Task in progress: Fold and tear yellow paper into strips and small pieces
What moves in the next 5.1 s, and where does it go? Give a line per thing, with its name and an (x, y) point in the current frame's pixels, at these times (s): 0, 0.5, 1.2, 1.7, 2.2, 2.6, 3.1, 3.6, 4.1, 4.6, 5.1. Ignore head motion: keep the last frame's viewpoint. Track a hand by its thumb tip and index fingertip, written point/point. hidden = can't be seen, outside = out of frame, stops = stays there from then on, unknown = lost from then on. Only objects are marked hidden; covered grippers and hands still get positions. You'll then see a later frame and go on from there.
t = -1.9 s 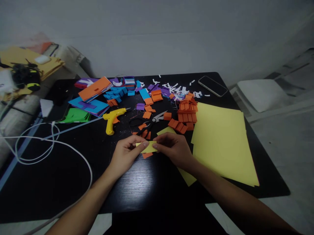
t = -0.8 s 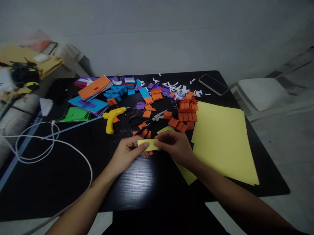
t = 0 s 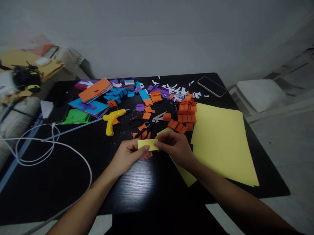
left hand: (151, 147)/(150, 151) (150, 146)/(150, 147) (148, 145)/(146, 148) (149, 145)/(146, 150) (149, 146)/(147, 149) (150, 148)/(147, 154) (148, 146)/(146, 151) (149, 147)/(147, 151) (149, 148)/(146, 153) (146, 146)/(142, 153) (145, 144)/(143, 151)
right hand: (153, 144)/(156, 140) (154, 144)/(156, 138) (151, 147)/(152, 146) (152, 144)/(153, 146) (153, 145)/(156, 147) (153, 148)/(158, 152) (155, 147)/(158, 150) (154, 147)/(160, 152) (154, 148)/(162, 152) (148, 154)/(154, 152) (146, 156)/(154, 160)

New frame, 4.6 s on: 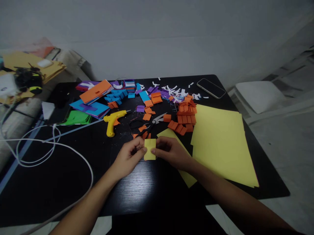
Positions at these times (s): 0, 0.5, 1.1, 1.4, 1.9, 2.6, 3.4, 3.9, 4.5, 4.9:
folded yellow paper strip: (150, 149) (148, 146) (152, 144) (152, 144) (153, 144) (153, 144) (151, 143) (145, 136) (150, 140) (144, 135)
left hand: (147, 147)/(142, 154) (145, 145)/(143, 151) (147, 147)/(148, 149) (146, 145)/(149, 147) (149, 146)/(148, 148) (148, 145)/(149, 147) (149, 144)/(148, 147) (143, 139)/(142, 141) (147, 142)/(146, 145) (143, 139)/(142, 140)
right hand: (148, 155)/(154, 153) (147, 157)/(154, 161) (152, 146)/(156, 148) (152, 146)/(157, 148) (151, 145)/(156, 148) (150, 146)/(156, 149) (150, 152)/(151, 147) (153, 147)/(157, 138) (150, 151)/(154, 151) (153, 146)/(156, 147)

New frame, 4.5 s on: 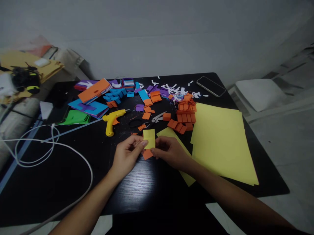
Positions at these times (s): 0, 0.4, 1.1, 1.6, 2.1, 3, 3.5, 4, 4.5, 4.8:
folded yellow paper strip: (149, 139) (143, 134) (152, 140) (151, 143) (151, 139) (149, 143) (148, 142) (151, 146) stops
left hand: (146, 141)/(146, 144) (142, 138)/(141, 139) (147, 144)/(147, 143) (147, 147)/(146, 143) (148, 146)/(147, 147) (151, 146)/(148, 140) (148, 145)/(147, 141) (148, 145)/(149, 141) (149, 144)/(150, 142) (148, 143)/(149, 143)
right hand: (150, 150)/(153, 150) (152, 145)/(155, 146) (153, 144)/(155, 142) (151, 151)/(153, 144) (152, 146)/(151, 146) (152, 144)/(153, 139) (151, 148)/(150, 140) (152, 146)/(152, 139) (151, 145)/(151, 141) (151, 146)/(153, 138)

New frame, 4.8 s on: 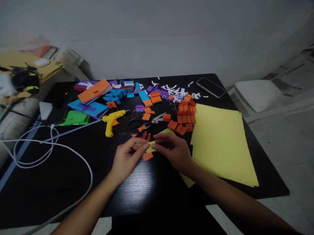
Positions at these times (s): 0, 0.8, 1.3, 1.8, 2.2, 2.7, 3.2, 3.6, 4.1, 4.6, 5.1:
right hand: (152, 147)/(153, 139) (153, 145)/(151, 144) (152, 145)/(152, 142) (152, 145)/(152, 144) (152, 146)/(152, 144) (154, 143)/(156, 142) (152, 147)/(151, 146) stops

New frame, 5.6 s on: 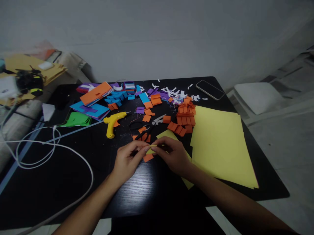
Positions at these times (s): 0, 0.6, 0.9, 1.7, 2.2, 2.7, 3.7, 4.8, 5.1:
folded yellow paper strip: (151, 149) (151, 148) (151, 149) (151, 150) (151, 152) (152, 157) stops
left hand: (148, 148)/(149, 148) (146, 147)/(148, 147) (147, 147)/(149, 148) (149, 148)/(150, 148) (149, 149)/(150, 151) (151, 151)/(151, 155) stops
right hand: (151, 147)/(152, 148) (153, 146)/(152, 145) (151, 148)/(154, 147) (151, 148)/(154, 148) (152, 148)/(152, 150) (154, 153)/(154, 155) (153, 150)/(154, 153) (153, 152)/(154, 154) (153, 152)/(154, 154)

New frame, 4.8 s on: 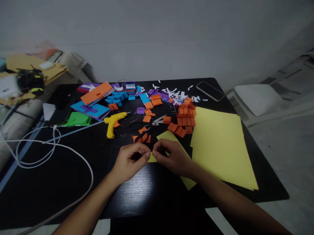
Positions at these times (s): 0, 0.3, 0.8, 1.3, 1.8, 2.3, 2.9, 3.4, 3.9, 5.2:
folded yellow paper strip: (152, 157) (152, 157) (153, 150) (152, 146) (150, 149) (146, 145) (142, 147) (137, 148) (143, 149) (157, 155)
left hand: (149, 152)/(150, 156) (149, 152)/(149, 156) (146, 147)/(147, 145) (148, 151)/(151, 141) (146, 147)/(148, 148) (145, 142)/(143, 145) (137, 134)/(135, 139) (126, 130)/(125, 134) (134, 134)/(134, 136) (147, 145)/(147, 142)
right hand: (154, 153)/(154, 154) (153, 153)/(155, 154) (155, 144)/(156, 146) (155, 149)/(150, 140) (151, 153)/(151, 144) (149, 156)/(150, 152) (148, 164)/(147, 144) (152, 173)/(149, 167) unknown

